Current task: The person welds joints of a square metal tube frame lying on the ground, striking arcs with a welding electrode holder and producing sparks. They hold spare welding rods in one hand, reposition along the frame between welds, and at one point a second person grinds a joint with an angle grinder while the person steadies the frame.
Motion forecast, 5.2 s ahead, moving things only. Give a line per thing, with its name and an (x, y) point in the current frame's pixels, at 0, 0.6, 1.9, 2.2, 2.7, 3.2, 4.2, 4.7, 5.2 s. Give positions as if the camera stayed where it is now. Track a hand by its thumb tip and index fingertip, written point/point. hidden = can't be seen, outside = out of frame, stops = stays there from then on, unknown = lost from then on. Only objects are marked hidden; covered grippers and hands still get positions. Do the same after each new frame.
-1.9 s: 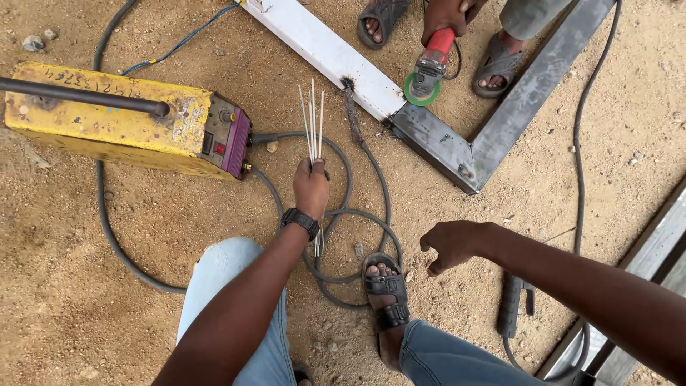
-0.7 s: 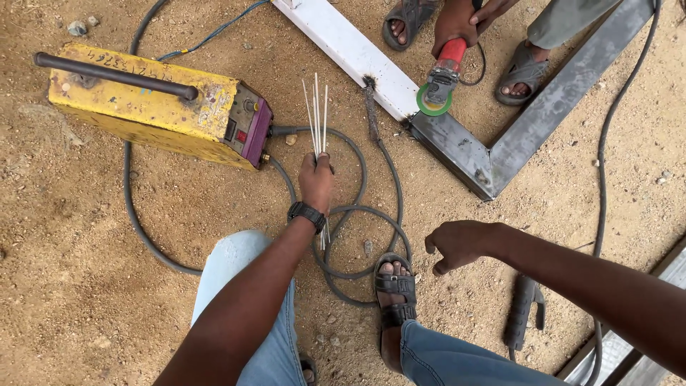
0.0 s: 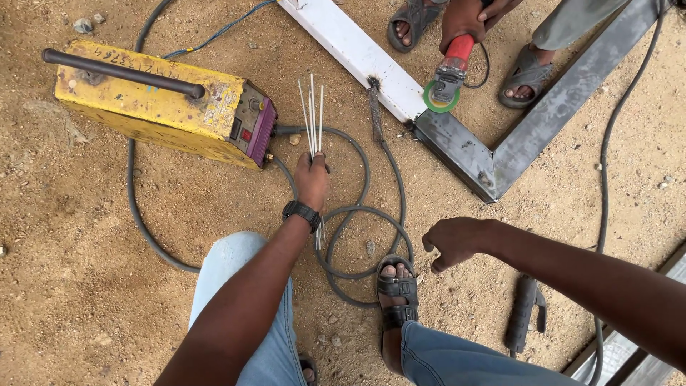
bundle of welding rods: (315, 157) (323, 159) (314, 159) (319, 161) (320, 161) (323, 162) (334, 166) (339, 166) (329, 167)
left hand: (319, 155)/(324, 162) (326, 157)/(330, 165) (318, 157)/(323, 165) (322, 159)/(327, 167) (324, 158)/(328, 167) (325, 160)/(330, 167) (337, 164)/(340, 171) (342, 164)/(346, 172) (332, 164)/(336, 172)
right hand: (435, 274)/(432, 246) (441, 279)/(435, 252) (434, 272)/(428, 248) (439, 276)/(435, 253) (439, 273)/(436, 251) (439, 271)/(437, 250) (455, 279)/(451, 258) (478, 279)/(483, 262) (517, 341)/(541, 335)

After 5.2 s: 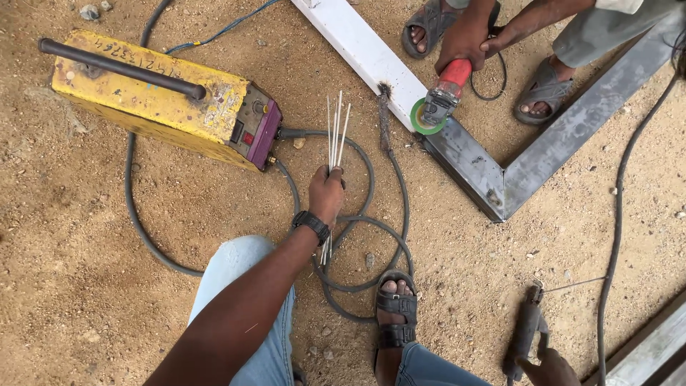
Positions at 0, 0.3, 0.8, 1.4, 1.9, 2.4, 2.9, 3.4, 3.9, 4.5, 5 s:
bundle of welding rods: (333, 172) (335, 171) (321, 151) (307, 160) (283, 160) stops
black welding electrode holder: (525, 329) (525, 325) (549, 302) (526, 171) (478, 147) (470, 150) (469, 150) (473, 150) (480, 150) stops
left hand: (337, 169)/(341, 177) (339, 170)/(341, 178) (327, 150)/(331, 155) (312, 159)/(315, 166) (288, 161)/(291, 168) stops
right hand: (516, 361)/(541, 357) (500, 363)/(527, 364) (528, 331)/(564, 331) (501, 199)/(547, 173) (446, 195)/(497, 147) (444, 199)/(491, 150) (443, 199)/(492, 149) (445, 196)/(497, 150) (449, 194)/(505, 152) (447, 195)/(501, 153) (451, 191)/(508, 154)

